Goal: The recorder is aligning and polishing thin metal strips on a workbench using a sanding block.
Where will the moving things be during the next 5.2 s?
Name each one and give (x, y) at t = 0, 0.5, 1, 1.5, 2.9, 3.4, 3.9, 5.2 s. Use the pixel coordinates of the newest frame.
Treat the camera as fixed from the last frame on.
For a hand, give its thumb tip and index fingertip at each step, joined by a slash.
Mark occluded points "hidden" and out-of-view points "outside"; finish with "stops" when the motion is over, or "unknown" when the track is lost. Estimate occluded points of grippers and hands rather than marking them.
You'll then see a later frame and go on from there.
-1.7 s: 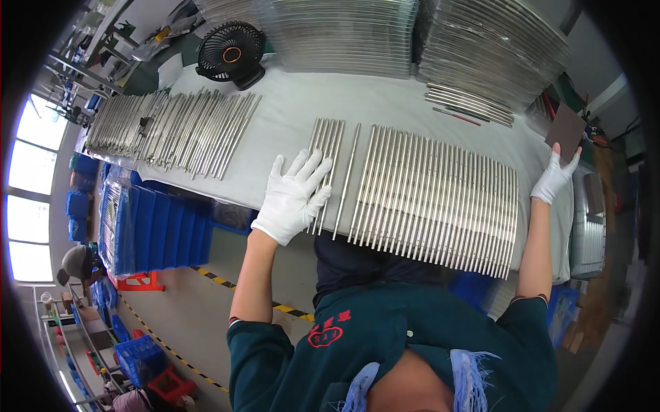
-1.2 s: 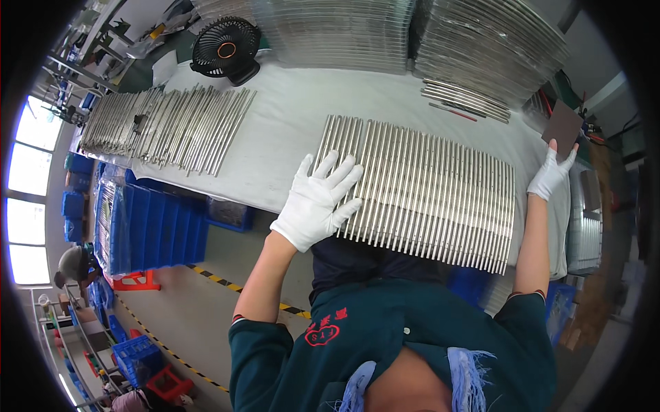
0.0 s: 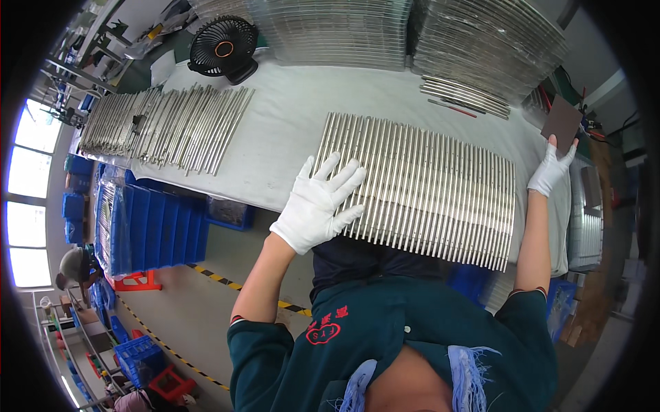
brown sanding block: (562, 123) (560, 115) (402, 128) (379, 127) (551, 111) (452, 142) (413, 139) (570, 124)
row of shiny metal rods: (419, 187) (421, 189) (408, 190) (406, 192) (418, 192) (414, 192) (409, 193) (416, 189)
left hand: (361, 209)/(358, 171) (347, 197)/(338, 156) (381, 216)/(364, 154) (382, 217)/(364, 154) (412, 243)/(405, 177) (416, 239)/(402, 167) (414, 240)/(404, 168) (409, 239)/(406, 174)
right hand: (552, 133)/(574, 139) (550, 130)/(575, 130) (421, 145)/(408, 108) (403, 138)/(380, 110) (544, 125)/(566, 123) (468, 164)/(462, 126) (440, 153)/(420, 125) (563, 137)/(570, 134)

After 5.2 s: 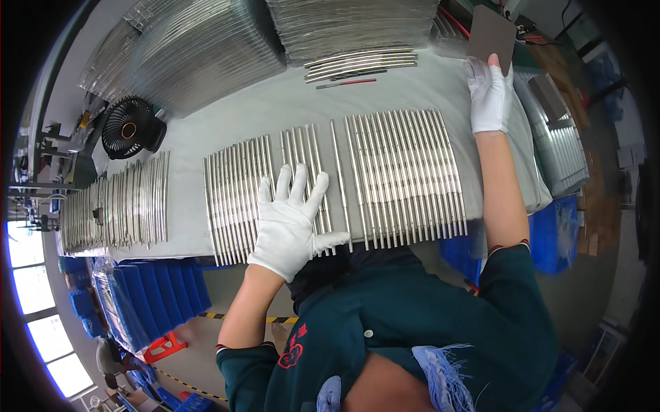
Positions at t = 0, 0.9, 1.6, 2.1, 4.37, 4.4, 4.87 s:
brown sanding block: (492, 38) (483, 37) (488, 39) (465, 41) (464, 40) (463, 41) (469, 42)
row of shiny metal rods: (335, 185) (325, 185) (324, 187) (318, 186) (338, 183) (338, 182) (343, 182)
left hand: (347, 237)/(320, 174) (444, 250)/(455, 183) (465, 250)/(473, 187) (405, 243)/(409, 177) (353, 211)/(326, 159) (365, 211)/(338, 157) (280, 206)/(240, 176)
right hand: (489, 56)/(499, 49) (481, 55)/(493, 47) (486, 55)/(490, 49) (466, 58)/(474, 51) (459, 57)/(482, 48) (459, 57)/(482, 48) (466, 58)/(481, 53)

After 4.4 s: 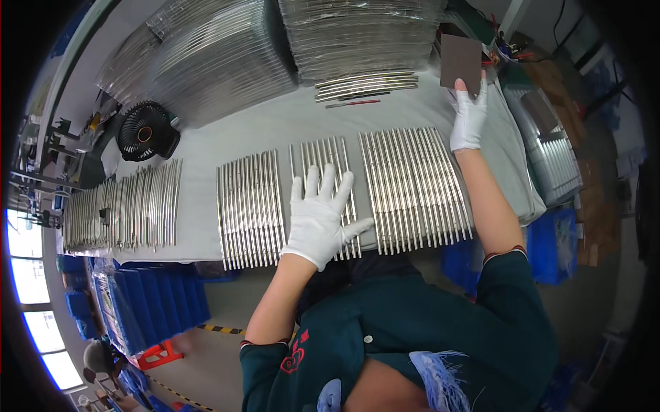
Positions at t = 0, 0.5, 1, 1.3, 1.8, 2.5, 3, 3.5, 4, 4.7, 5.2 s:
brown sanding block: (461, 64) (466, 65) (468, 63) (416, 70) (424, 77) (477, 55) (480, 62) (433, 60) (480, 57) (475, 59) (472, 57)
left hand: (369, 222)/(346, 172) (290, 216)/(253, 186) (270, 211)/(228, 187) (303, 222)/(261, 180) (189, 222)/(228, 177) (179, 223)/(214, 184) (173, 230)/(198, 190) (182, 218)/(208, 185) (176, 228)/(196, 196) (297, 269)/(257, 215) (323, 268)/(291, 210)
right hand: (457, 80)/(479, 70) (463, 80)/(478, 75) (464, 80)/(481, 72) (418, 97)/(445, 65) (421, 104)/(450, 72) (473, 71)/(493, 64) (475, 75)/(492, 73) (429, 84)/(460, 57) (476, 72)/(500, 70) (470, 75)/(493, 70) (465, 74)/(491, 66)

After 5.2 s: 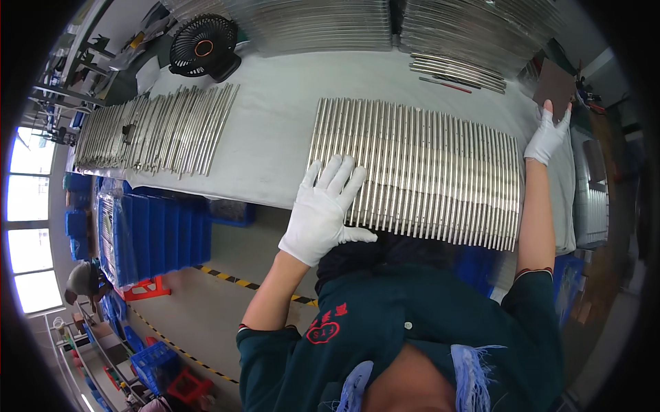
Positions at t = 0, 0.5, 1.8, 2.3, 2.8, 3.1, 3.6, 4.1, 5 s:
brown sanding block: (555, 88) (547, 84) (548, 85) (543, 82) (541, 81) (547, 85) (502, 130) (502, 170) (471, 97)
left hand: (374, 238)/(359, 169) (401, 244)/(397, 172) (373, 234)/(384, 191) (393, 239)/(392, 177) (454, 251)/(480, 211) (458, 239)/(480, 206) (464, 256)/(483, 221) (465, 256)/(483, 221) (461, 251)/(480, 214)
right hand: (546, 99)/(567, 102) (541, 98)/(561, 98) (542, 97)/(560, 97) (538, 93)/(556, 92) (537, 94)/(555, 92) (540, 94)/(562, 95) (515, 157)/(518, 115) (514, 190)/(506, 151) (485, 115)/(484, 82)

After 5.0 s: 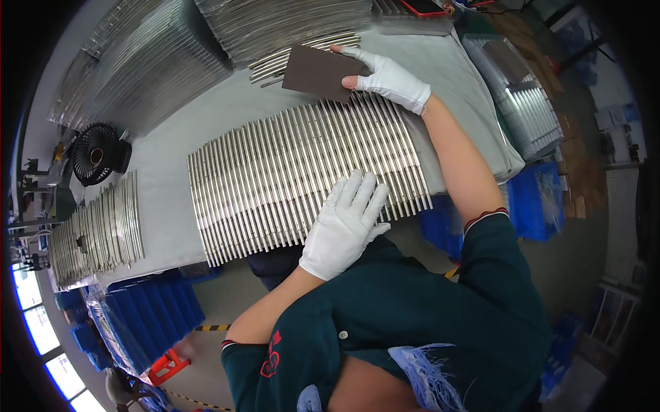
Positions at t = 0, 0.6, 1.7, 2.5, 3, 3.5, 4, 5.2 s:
brown sanding block: (321, 73) (411, 9) (430, 12) (427, 10) (416, 7) (410, 8) (422, 11) (420, 8)
left hand: (381, 229)/(380, 185) (176, 195)/(170, 166) (119, 217)/(138, 183) (115, 225)/(137, 185) (115, 232)/(133, 190) (116, 230)/(134, 189) (114, 228)/(136, 188) (118, 218)/(146, 180)
right hand: (339, 83)/(332, 48) (403, 24)/(435, 4) (427, 27)/(446, 23) (422, 26)/(448, 21) (411, 26)/(441, 16) (404, 29)/(436, 15) (420, 28)/(443, 20) (420, 24)/(439, 17)

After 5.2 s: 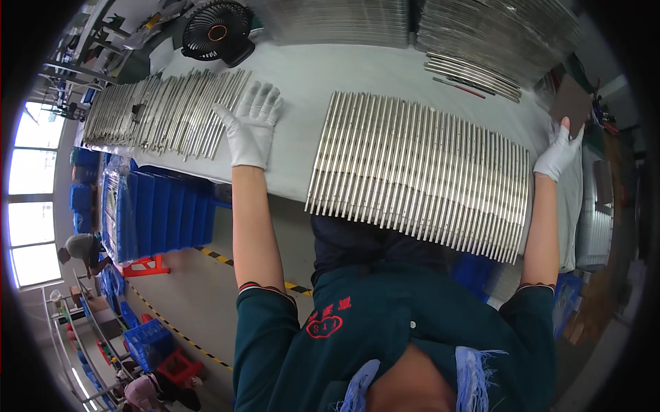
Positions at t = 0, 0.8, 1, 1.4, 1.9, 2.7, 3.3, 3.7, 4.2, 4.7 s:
brown sanding block: (570, 103) (573, 106) (572, 107) (535, 87) (357, 71) (379, 156) (478, 112) (575, 110) (568, 106) (551, 98)
left hand: (209, 104)/(257, 87) (209, 102)/(255, 86) (207, 103)/(248, 88) (318, 145)/(315, 128) (366, 217)/(380, 191) (378, 238)/(384, 207) (378, 241)/(388, 208) (372, 243)/(383, 198) (290, 119)/(288, 93) (312, 114)/(311, 101)
right hand: (566, 117)/(577, 117) (566, 120)/(580, 123) (558, 117)/(582, 125) (534, 107)/(552, 92) (377, 78)/(376, 60) (411, 174)/(383, 136) (492, 147)/(507, 96) (567, 121)/(583, 122) (557, 119)/(579, 122) (539, 115)/(572, 110)

